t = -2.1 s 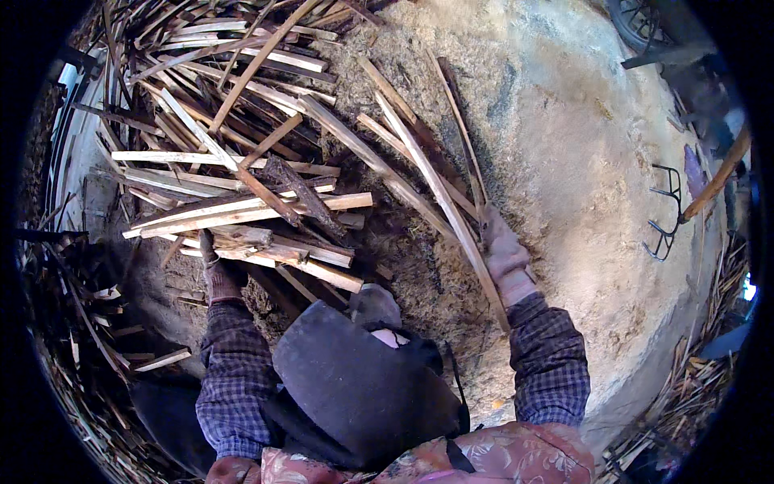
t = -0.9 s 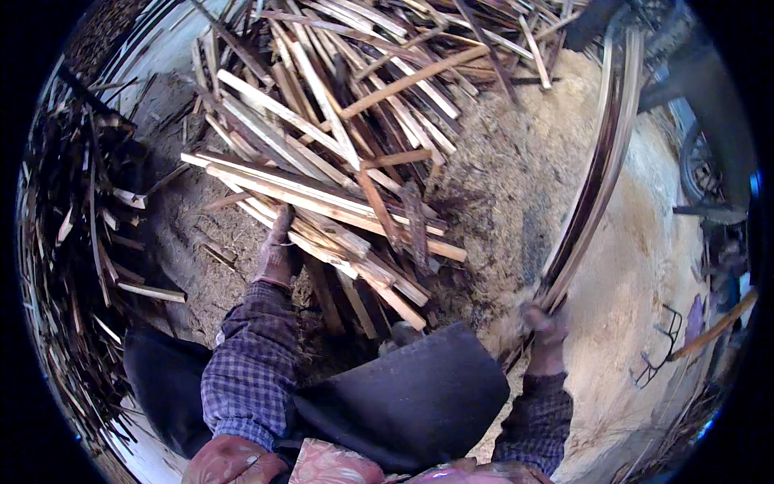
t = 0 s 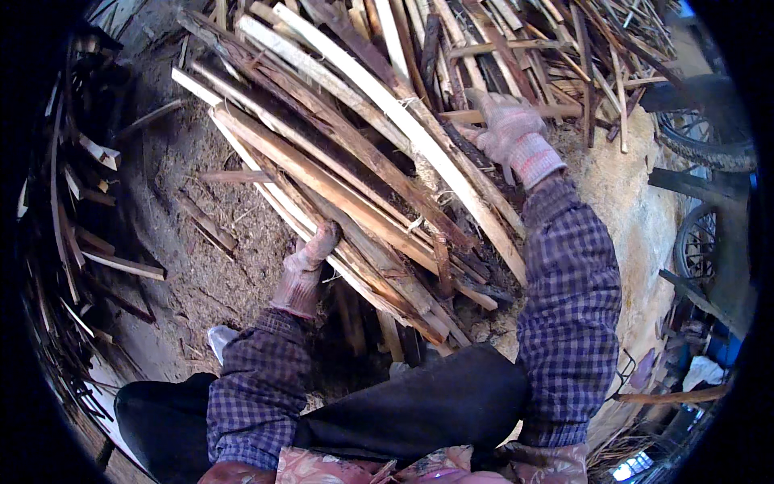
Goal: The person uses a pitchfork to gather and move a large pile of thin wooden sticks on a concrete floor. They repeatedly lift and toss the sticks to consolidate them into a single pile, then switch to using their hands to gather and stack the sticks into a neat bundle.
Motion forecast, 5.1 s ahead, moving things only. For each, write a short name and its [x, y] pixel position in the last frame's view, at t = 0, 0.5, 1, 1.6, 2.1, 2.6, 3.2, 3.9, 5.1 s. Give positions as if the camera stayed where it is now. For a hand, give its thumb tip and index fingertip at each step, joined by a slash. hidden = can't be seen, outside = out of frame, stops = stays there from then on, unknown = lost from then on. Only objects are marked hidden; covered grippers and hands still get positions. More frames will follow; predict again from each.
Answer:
large bundle of thin wooden sticks: [345, 200] [368, 200] [370, 201] [362, 196] [343, 207] [336, 174] [338, 152] [343, 149] [308, 260]
left hand: [319, 222]/[329, 215] [305, 211]/[328, 206] [324, 227]/[346, 211] [313, 216]/[340, 213] [271, 223]/[300, 212] [271, 215]/[298, 205] [274, 222]/[300, 213] [273, 217]/[293, 210] [242, 307]/[259, 296]
right hand: [458, 136]/[473, 90] [495, 216]/[490, 165] [459, 211]/[451, 186] [461, 218]/[448, 199] [399, 203]/[413, 183] [422, 225]/[415, 209] [418, 238]/[405, 228] [375, 253]/[400, 212] [369, 322]/[363, 288]

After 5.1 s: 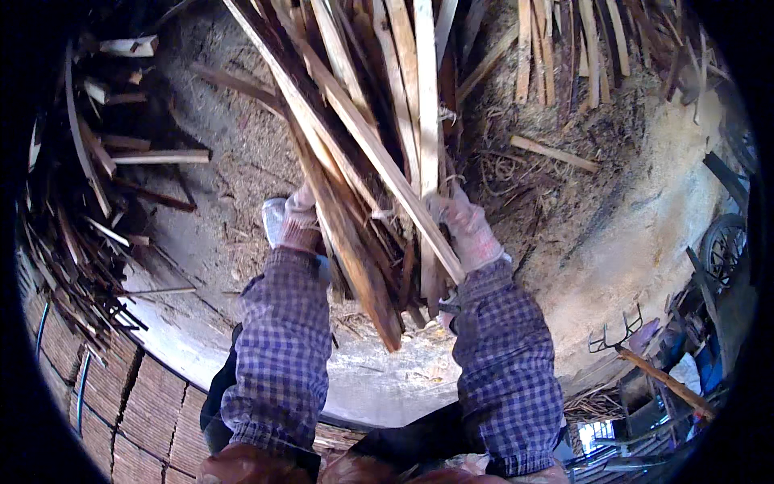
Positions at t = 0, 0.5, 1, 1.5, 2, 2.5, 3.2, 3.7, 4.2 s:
large bundle of thin wooden sticks: [369, 133] [393, 154] [493, 138] [602, 88] hidden hidden [73, 121] [73, 121] hidden
left hand: [315, 178]/[330, 167] [292, 309]/[312, 249] outside/[399, 471] unknown
right hand: [455, 203]/[446, 167] [498, 274]/[473, 240] [569, 422]/[552, 394] unknown

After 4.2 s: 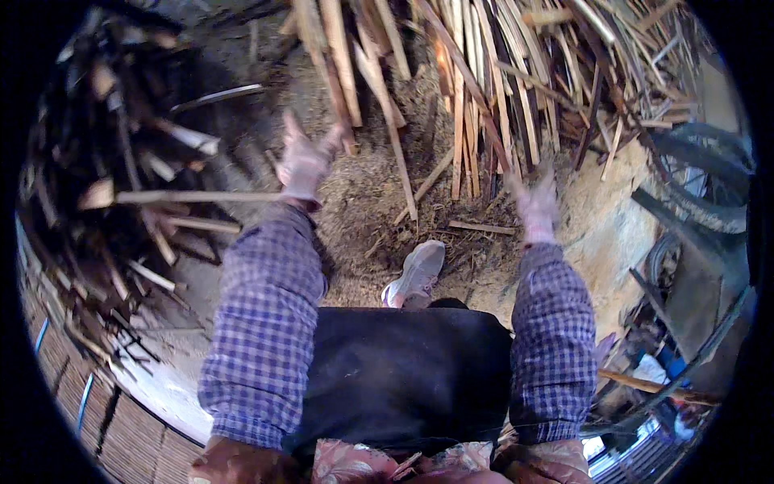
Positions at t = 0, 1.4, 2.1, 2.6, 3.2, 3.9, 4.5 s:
bundle of wide and thin wooden slats: [441, 85] [421, 63] [446, 73] [434, 68] [400, 81] [397, 75] [408, 80]
left hand: [345, 130]/[286, 115] [402, 90]/[391, 87] [406, 63]/[389, 59] [400, 62]/[388, 54] [346, 60]/[357, 61] [344, 56]/[352, 53] [363, 66]/[373, 65]
right hand: [508, 177]/[552, 165] [521, 104]/[545, 108] [522, 117]/[543, 126] [506, 109]/[529, 115] [460, 126]/[475, 124] [418, 114]/[472, 107] [450, 118]/[476, 112]

